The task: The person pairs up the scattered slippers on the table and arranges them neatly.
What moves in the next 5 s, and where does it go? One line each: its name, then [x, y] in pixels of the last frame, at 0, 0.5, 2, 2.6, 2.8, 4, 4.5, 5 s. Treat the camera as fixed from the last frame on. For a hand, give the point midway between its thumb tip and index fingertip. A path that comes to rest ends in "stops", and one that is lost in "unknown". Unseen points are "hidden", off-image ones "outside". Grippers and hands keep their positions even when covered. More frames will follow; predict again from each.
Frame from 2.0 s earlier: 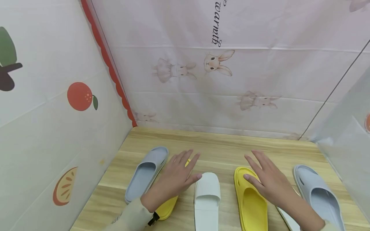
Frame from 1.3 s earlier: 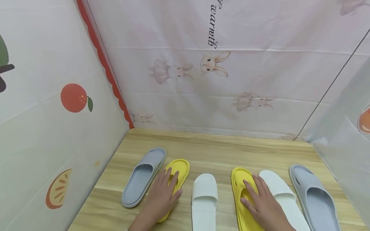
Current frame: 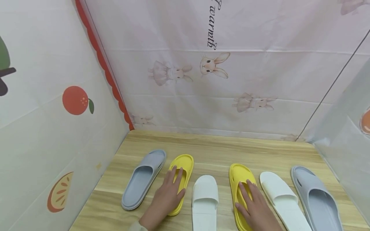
yellow slipper: [178, 183] [182, 175] [192, 159] [196, 155] [197, 154] [203, 153] stops
yellow slipper: [245, 196] [241, 191] [234, 173] [230, 165] [229, 163] [225, 156] stops
left hand: [181, 179] [185, 171] [194, 152] [199, 148] [200, 147] [208, 146] stops
right hand: [234, 194] [231, 187] [225, 168] [221, 159] [220, 156] [216, 150] stops

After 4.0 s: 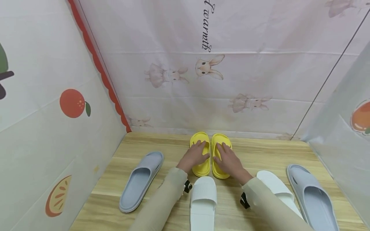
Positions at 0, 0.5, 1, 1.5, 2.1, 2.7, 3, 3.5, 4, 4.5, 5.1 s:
white slipper: [281, 200] [281, 200] [281, 200] [281, 200] [281, 200] [281, 200] [281, 200] [281, 200] [281, 204] [280, 204] [278, 206]
right hand: [213, 150] [212, 150] [214, 148] [220, 151] [234, 161] [254, 172] [259, 180] [265, 187] [268, 194] [266, 195] [265, 198]

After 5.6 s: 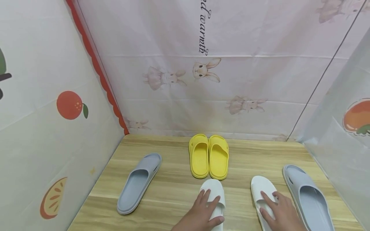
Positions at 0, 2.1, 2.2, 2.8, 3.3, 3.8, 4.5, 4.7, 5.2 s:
white slipper: [212, 210] [227, 211] [227, 211] [230, 210] [234, 206] [236, 203] [240, 197] [240, 195] [241, 190]
white slipper: [268, 207] hidden [255, 212] [258, 211] [261, 209] [263, 207] [266, 200] [267, 199] [267, 195]
left hand: [219, 207] [237, 230] [238, 228] [238, 215] [242, 209] [246, 204] [248, 195] [249, 193] [249, 188]

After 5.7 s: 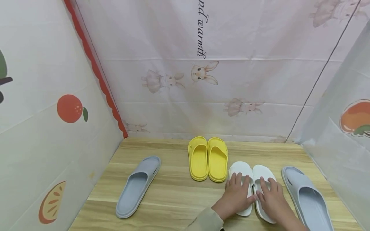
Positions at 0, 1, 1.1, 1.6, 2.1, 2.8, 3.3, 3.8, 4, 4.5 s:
white slipper: [241, 188] [242, 181] [242, 180] [242, 179] [242, 176] [241, 174] [242, 171] [241, 170] stops
white slipper: [267, 192] [266, 185] [266, 185] [265, 182] [265, 180] [264, 177] [264, 175] [264, 173] stops
left hand: [249, 186] [250, 178] [250, 177] [250, 175] [249, 173] [248, 170] [248, 168] [249, 166] stops
right hand: [256, 185] [255, 176] [255, 176] [254, 174] [254, 172] [253, 170] [254, 167] [254, 164] stops

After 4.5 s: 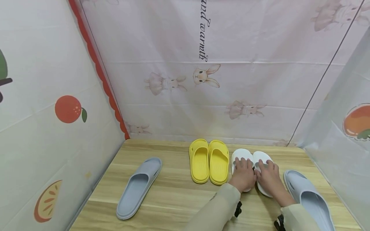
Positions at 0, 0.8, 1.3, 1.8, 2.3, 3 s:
left hand: [250, 167] [247, 161] [200, 152] [167, 155] [157, 160] [149, 168]
right hand: [255, 165] [257, 165] [277, 169] [285, 178] [297, 190] [297, 191]

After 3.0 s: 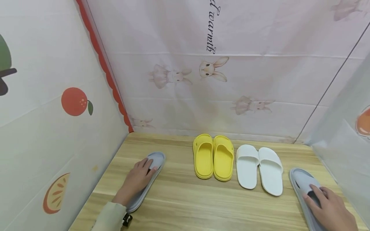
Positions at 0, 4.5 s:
gray slipper: [143, 181] [179, 223]
gray slipper: [315, 203] [249, 220]
left hand: [152, 164] [186, 211]
right hand: [304, 190] [233, 222]

